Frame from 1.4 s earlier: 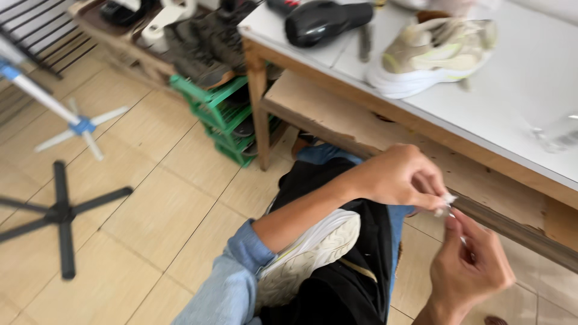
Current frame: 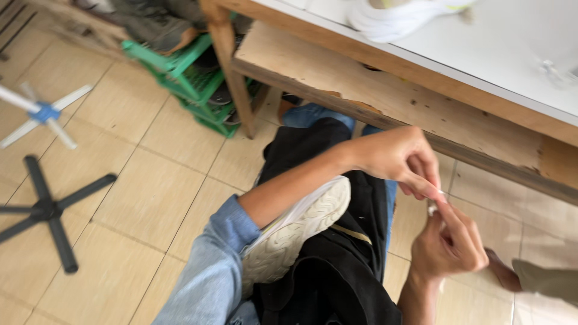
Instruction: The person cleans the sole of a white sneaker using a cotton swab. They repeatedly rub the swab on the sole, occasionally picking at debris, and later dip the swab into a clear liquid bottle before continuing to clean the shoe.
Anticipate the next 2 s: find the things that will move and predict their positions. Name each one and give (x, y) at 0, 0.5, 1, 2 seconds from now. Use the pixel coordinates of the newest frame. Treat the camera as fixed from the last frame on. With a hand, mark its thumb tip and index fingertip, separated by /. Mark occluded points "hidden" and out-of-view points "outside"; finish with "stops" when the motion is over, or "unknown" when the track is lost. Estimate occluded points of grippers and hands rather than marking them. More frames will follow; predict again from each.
white sneaker with cream treaded sole: (294, 233) (294, 233) (294, 233) (347, 176)
cotton swab: (435, 208) (430, 205) (430, 199) (384, 188)
left hand: (439, 206)/(439, 202) (433, 205)/(438, 200) (427, 195)/(431, 190) (384, 131)/(398, 144)
right hand: (446, 203)/(443, 205) (423, 202)/(434, 201) (427, 195)/(435, 189) (379, 192)/(388, 188)

